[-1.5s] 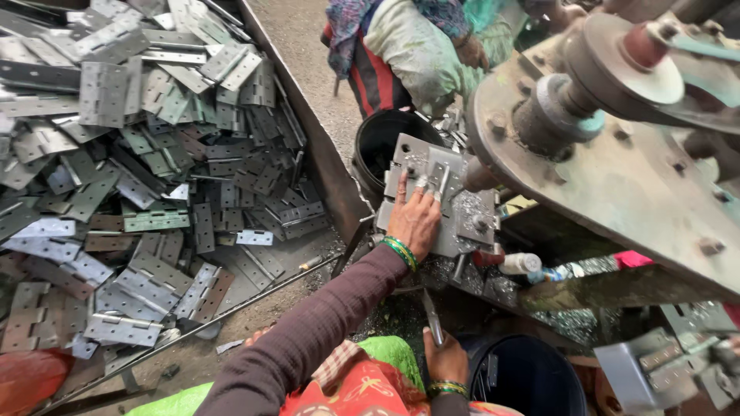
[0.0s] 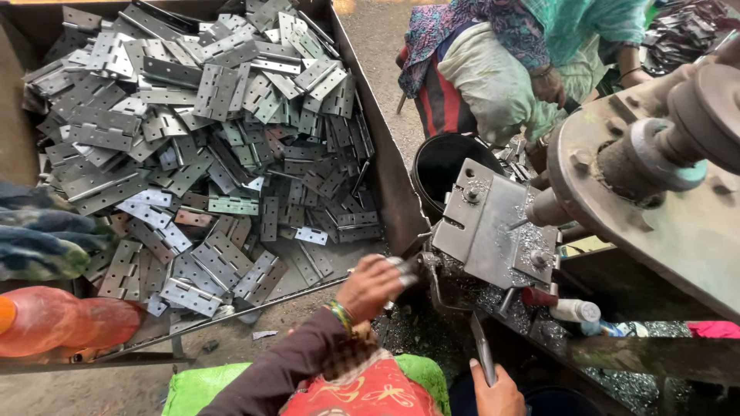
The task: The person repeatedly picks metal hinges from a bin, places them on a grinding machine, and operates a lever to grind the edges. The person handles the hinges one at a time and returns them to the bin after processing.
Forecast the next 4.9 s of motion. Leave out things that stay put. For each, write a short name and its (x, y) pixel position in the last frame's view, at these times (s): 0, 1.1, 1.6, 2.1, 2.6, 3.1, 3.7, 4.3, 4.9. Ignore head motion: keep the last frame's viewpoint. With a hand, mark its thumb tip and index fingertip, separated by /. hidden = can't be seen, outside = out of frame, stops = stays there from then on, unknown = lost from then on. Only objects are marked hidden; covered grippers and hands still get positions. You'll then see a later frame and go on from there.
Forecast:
steel butt hinge: (358, 225) (367, 219) (479, 254) (485, 242) (486, 247) (488, 245) (487, 241) (491, 232) (495, 220)
metal machine lever: (482, 347) (475, 349) (473, 345) (481, 338) (479, 339) (470, 342) (466, 345) stops
left hand: (393, 285)/(413, 273) (369, 231)/(364, 217) (480, 263)/(477, 232) (478, 267)/(478, 234) (466, 273)/(474, 245) (469, 269)/(477, 240) (465, 269)/(473, 240) (473, 255)/(480, 233) (479, 237)/(481, 220)
right hand: (474, 363)/(482, 376) (468, 360)/(476, 376) (466, 359)/(472, 371) (474, 352)/(488, 361) (473, 351)/(484, 363) (459, 356)/(471, 380) (458, 353)/(465, 361) (460, 356)/(474, 383) (458, 358)/(473, 385)

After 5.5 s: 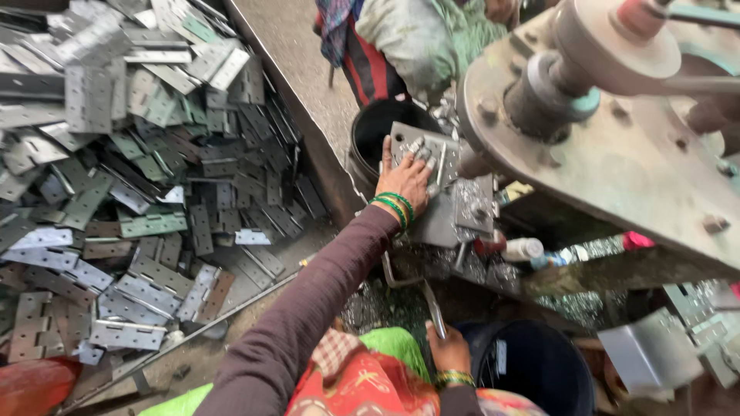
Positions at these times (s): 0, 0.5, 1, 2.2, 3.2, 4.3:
steel butt hinge: (437, 164) (433, 222) (455, 205) (435, 222) (430, 208) (434, 186)
left hand: (428, 189)/(429, 167) (423, 245)/(425, 212) (445, 212)/(448, 202) (452, 261)/(443, 216) (422, 244)/(420, 212) (424, 209)/(425, 191)
right hand: (429, 320)/(432, 329) (443, 316)/(453, 329) (442, 317)/(454, 333) (440, 318)/(451, 328) (439, 313)/(452, 322) (434, 316)/(448, 329)

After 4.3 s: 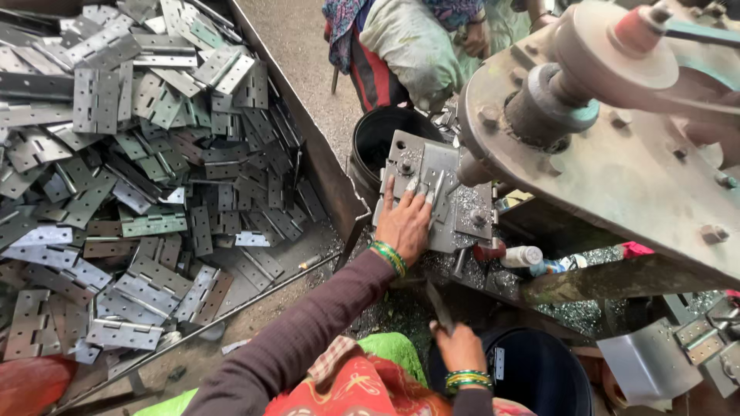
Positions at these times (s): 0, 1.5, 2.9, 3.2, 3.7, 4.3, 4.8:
steel butt hinge: (435, 194) (440, 174) (440, 169) (436, 172) (440, 173) (382, 238) hidden
left hand: (424, 217)/(425, 198) (423, 201)/(427, 191) (426, 199)/(427, 194) (425, 203)/(425, 199) (429, 219)/(427, 214) (380, 264)/(390, 250) (301, 209)/(270, 182)
right hand: (433, 324)/(447, 337) (431, 322)/(449, 343) (429, 323)/(440, 339) (442, 323)/(453, 336) (432, 325)/(439, 333) (441, 323)/(452, 323) (443, 327)/(454, 335)

